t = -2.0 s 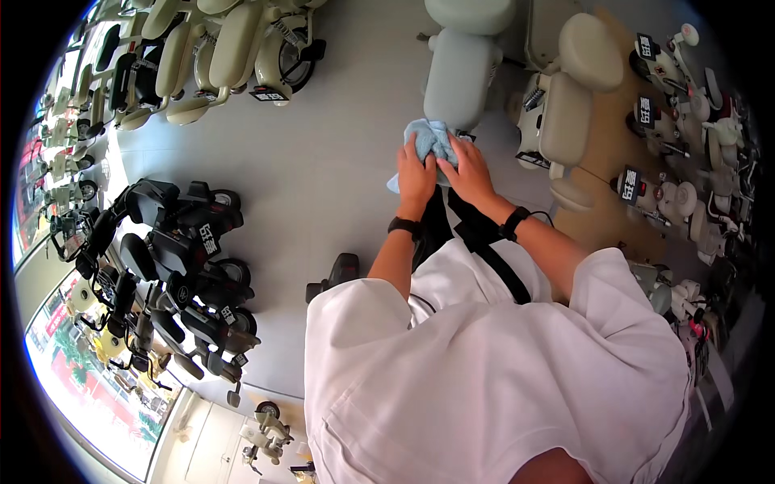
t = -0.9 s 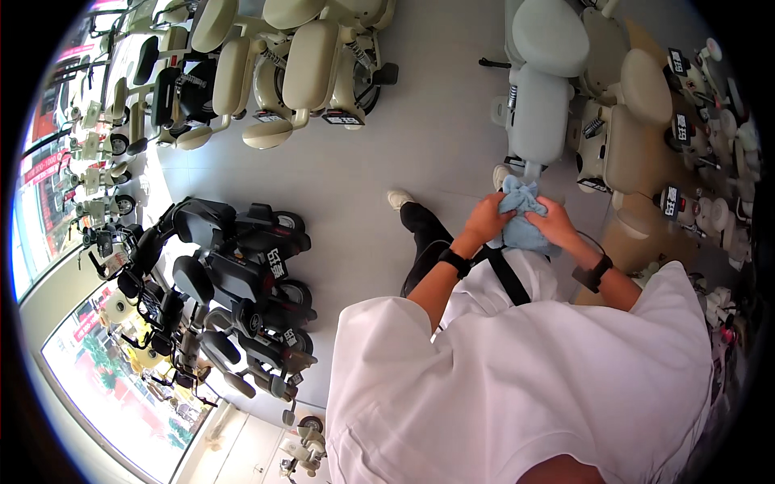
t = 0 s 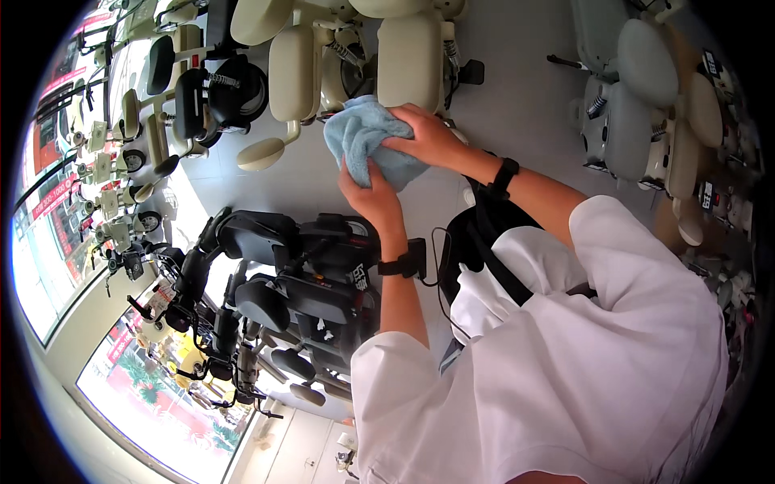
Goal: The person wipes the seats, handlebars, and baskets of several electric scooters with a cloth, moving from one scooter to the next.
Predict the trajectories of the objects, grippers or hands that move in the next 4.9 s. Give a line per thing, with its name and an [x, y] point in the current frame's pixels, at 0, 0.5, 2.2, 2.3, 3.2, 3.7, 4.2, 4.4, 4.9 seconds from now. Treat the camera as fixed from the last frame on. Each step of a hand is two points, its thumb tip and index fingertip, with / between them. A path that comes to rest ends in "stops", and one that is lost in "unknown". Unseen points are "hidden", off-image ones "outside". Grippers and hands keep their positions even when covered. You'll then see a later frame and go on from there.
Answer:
light blue cloth: [369, 140] [388, 167] [331, 147] [332, 153] [381, 155] [387, 162] [372, 160] [321, 177] [259, 150]
left hand: [373, 158]/[347, 154] [385, 186]/[390, 172] unknown
right hand: [386, 142]/[386, 111] [376, 140]/[371, 139] [334, 186]/[326, 156] [333, 195]/[325, 165] [396, 130]/[381, 127] [405, 138]/[390, 134] [388, 171]/[373, 136] [341, 195]/[330, 154] [256, 152]/[261, 129]

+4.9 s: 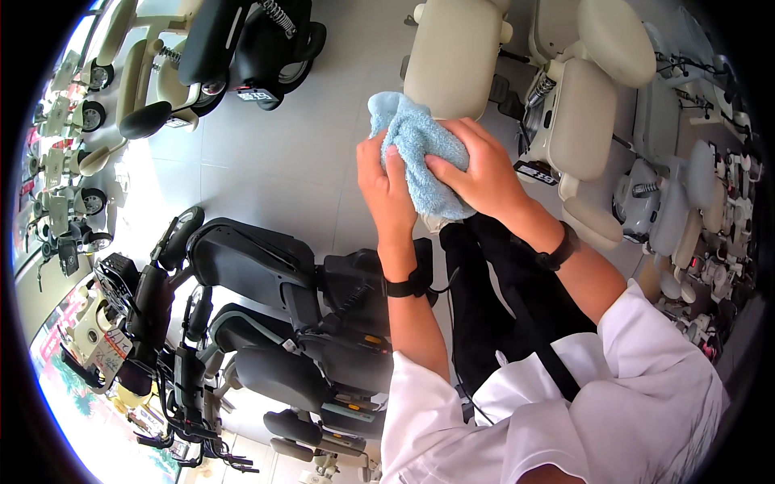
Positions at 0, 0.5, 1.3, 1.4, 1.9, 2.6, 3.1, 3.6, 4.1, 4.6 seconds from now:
light blue cloth: [421, 155] [410, 170] [460, 46] [448, 39] [437, 108] [434, 155] [278, 151] [151, 124] [165, 142] [155, 122]
left hand: [390, 149]/[391, 130] [384, 132]/[390, 139] [459, 63]/[463, 32] [460, 43]/[464, 22] [419, 134]/[425, 112] [426, 163]/[420, 149] [264, 181]/[271, 146] [143, 118]/[145, 112] [165, 112]/[171, 120] [155, 117]/[163, 103]
right hand: [431, 159]/[440, 119] [415, 136]/[418, 125] [462, 61]/[482, 36] [468, 40]/[486, 21] [441, 136]/[453, 116] [442, 168]/[459, 151] [284, 175]/[300, 136] [150, 115]/[166, 103] [166, 121]/[189, 116] [169, 121]/[174, 94]

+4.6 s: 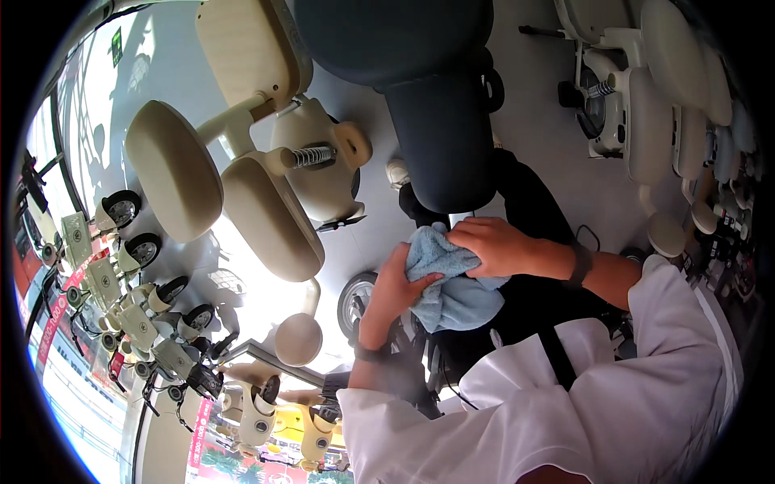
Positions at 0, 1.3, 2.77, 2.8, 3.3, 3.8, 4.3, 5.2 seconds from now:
light blue cloth: [448, 278] [452, 207] [305, 306] [304, 306] [303, 330] [271, 218] [305, 288] [206, 281]
left hand: [440, 272]/[418, 247] [445, 227]/[441, 202] [295, 300]/[288, 291] [295, 299]/[289, 290] [298, 331]/[289, 323] [271, 211]/[252, 190] [302, 301]/[298, 284] [205, 290]/[194, 271]
right hand: [469, 268]/[445, 235] [470, 232]/[472, 207] [308, 303]/[309, 281] [307, 303]/[308, 281] [312, 332]/[305, 313] [280, 195]/[260, 188] [324, 300]/[316, 275] [219, 315]/[221, 291]

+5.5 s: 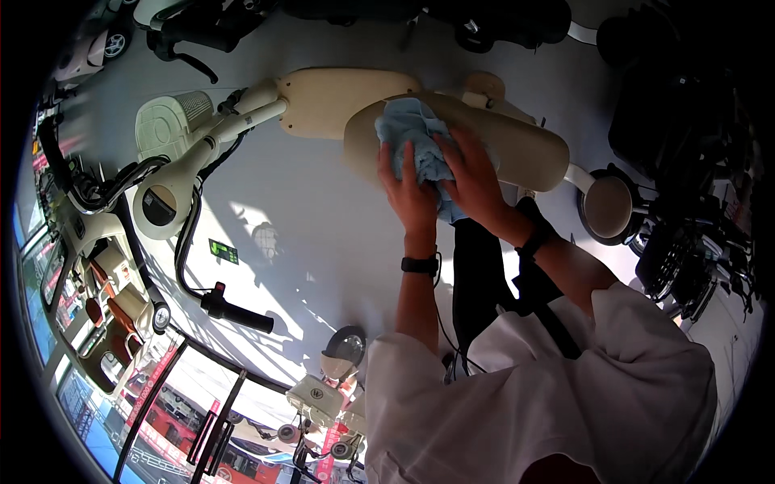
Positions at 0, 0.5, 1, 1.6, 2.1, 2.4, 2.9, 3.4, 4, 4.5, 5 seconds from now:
light blue cloth: [421, 145] [412, 138] [411, 138] [412, 138] [429, 145] [472, 207] [331, 274] [222, 270] [220, 268] [169, 202] [173, 218]
left hand: [419, 179]/[415, 140] [396, 149]/[391, 115] [400, 139]/[388, 119] [393, 161]/[399, 126] [418, 170]/[423, 142] [451, 225]/[478, 201] [318, 310]/[322, 291] [220, 273]/[201, 254] [218, 273]/[202, 253] [178, 213]/[156, 188] [178, 234]/[165, 215]
right hand: [446, 180]/[443, 136] [415, 159]/[416, 116] [415, 161]/[413, 123] [416, 160]/[420, 120] [444, 176]/[446, 151] [478, 247]/[490, 220] [380, 305]/[360, 266] [233, 276]/[204, 259] [228, 272]/[209, 248] [192, 195]/[164, 181] [187, 221]/[169, 214]

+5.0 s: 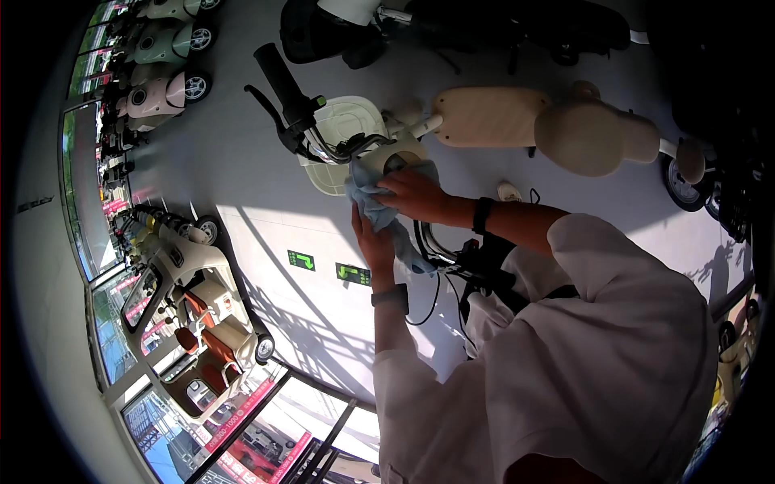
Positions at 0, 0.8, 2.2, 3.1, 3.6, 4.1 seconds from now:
light blue cloth: [381, 200] [390, 169] [476, 248] [433, 253] [321, 193] [313, 121]
left hand: [382, 218]/[368, 198] [401, 193]/[391, 168] [470, 266]/[473, 251] [413, 260]/[419, 246] [315, 204]/[313, 184] [309, 140]/[305, 117]
right hand: [400, 201]/[382, 193] [427, 184]/[416, 165] [495, 268]/[490, 253] [437, 278]/[440, 256] [332, 206]/[324, 183] [323, 133]/[305, 113]

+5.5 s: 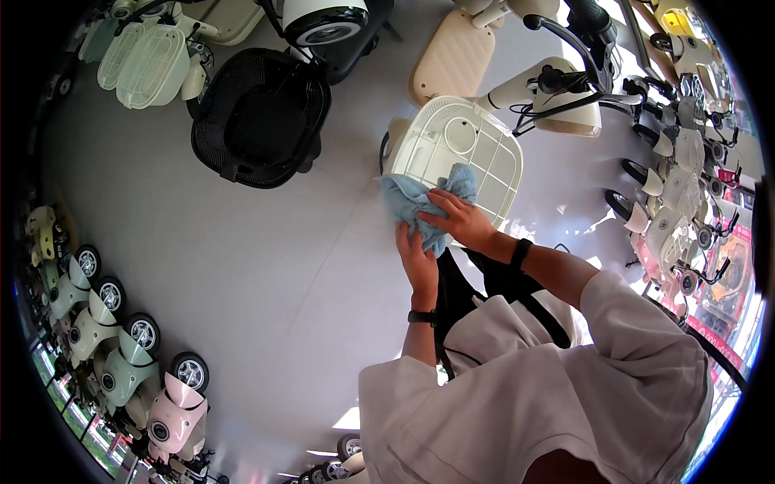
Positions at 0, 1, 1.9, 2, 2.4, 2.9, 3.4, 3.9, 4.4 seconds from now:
light blue cloth: [426, 203] [475, 206] [476, 163] [464, 143] [439, 188] [419, 216] [321, 142] outside outside
left hand: [425, 244]/[421, 229] [480, 227]/[491, 206] [468, 176]/[483, 156] [456, 153]/[471, 130] [425, 219]/[434, 197] [401, 242]/[416, 226] [312, 174]/[308, 135] [161, 15]/outside [159, 9]/outside
right hand: [444, 221]/[422, 212] [496, 219]/[492, 198] [483, 191]/[488, 156] [472, 165]/[477, 129] [453, 221]/[444, 194] [427, 259]/[429, 229] [345, 182]/[332, 132] [202, 21]/outside [178, 18]/outside

